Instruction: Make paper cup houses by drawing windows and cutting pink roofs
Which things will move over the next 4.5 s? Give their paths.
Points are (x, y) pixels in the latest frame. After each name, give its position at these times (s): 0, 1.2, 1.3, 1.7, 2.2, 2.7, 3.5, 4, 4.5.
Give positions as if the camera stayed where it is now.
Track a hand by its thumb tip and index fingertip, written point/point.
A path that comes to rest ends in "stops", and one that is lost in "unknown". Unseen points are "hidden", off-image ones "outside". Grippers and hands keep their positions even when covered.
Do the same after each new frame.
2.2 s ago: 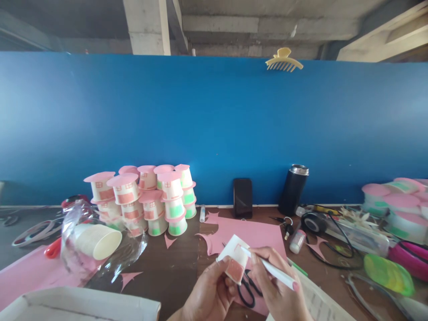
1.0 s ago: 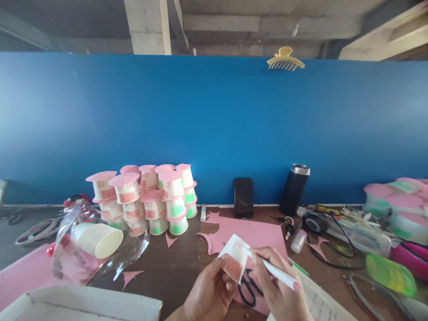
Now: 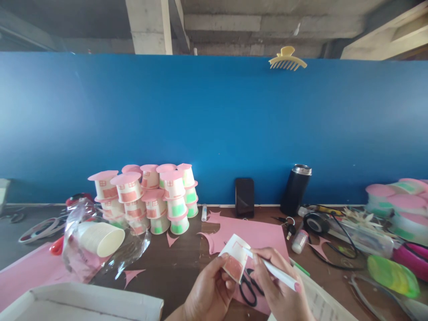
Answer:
white marker pen with a pink end: (272, 268) (272, 268) (272, 268) (271, 269) (270, 270) (269, 273) (269, 274) (267, 275) (278, 278)

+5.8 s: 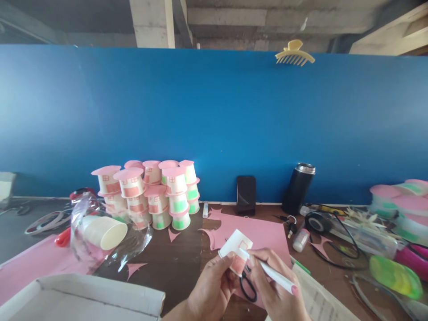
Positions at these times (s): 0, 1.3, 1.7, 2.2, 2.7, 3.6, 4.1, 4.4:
white marker pen with a pink end: (269, 270) (269, 271) (269, 271) (280, 271) (279, 267) (273, 265) stops
left hand: (234, 253)/(237, 260) (228, 251)/(231, 257) (228, 251)/(228, 256) (225, 250)/(225, 255) (223, 248)/(224, 252) (230, 252)/(233, 256) stops
right hand: (253, 261)/(249, 257) (254, 263)/(249, 260) (254, 264)/(250, 261) (262, 260)/(257, 254) (264, 259)/(259, 248) (259, 257)/(253, 251) stops

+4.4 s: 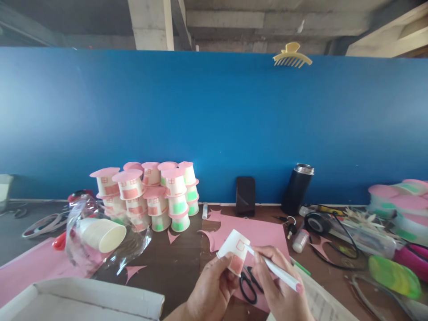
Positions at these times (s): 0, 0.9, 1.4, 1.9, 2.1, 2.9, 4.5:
white marker pen with a pink end: (273, 267) (273, 268) (272, 268) (271, 267) (271, 268) (270, 271) (254, 294)
right hand: (258, 259)/(253, 253) (258, 258)/(252, 255) (257, 260)/(252, 255) (256, 259)/(251, 256) (256, 261)/(251, 257) (255, 263)/(250, 258) (245, 284)/(239, 281)

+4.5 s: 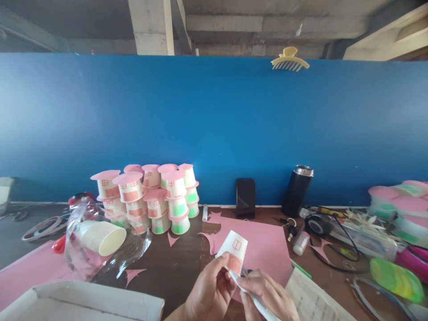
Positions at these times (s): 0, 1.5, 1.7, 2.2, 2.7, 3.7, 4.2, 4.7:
white marker pen with a pink end: (254, 298) (272, 271) stops
left hand: (226, 252)/(226, 257) (235, 257)/(237, 268) (235, 258)/(238, 269) (234, 257)/(236, 266) (233, 255)/(235, 265) (232, 255)/(233, 263) (229, 255)/(230, 261) (228, 256)/(230, 262)
right hand: (245, 287)/(239, 285) (256, 263)/(252, 261) stops

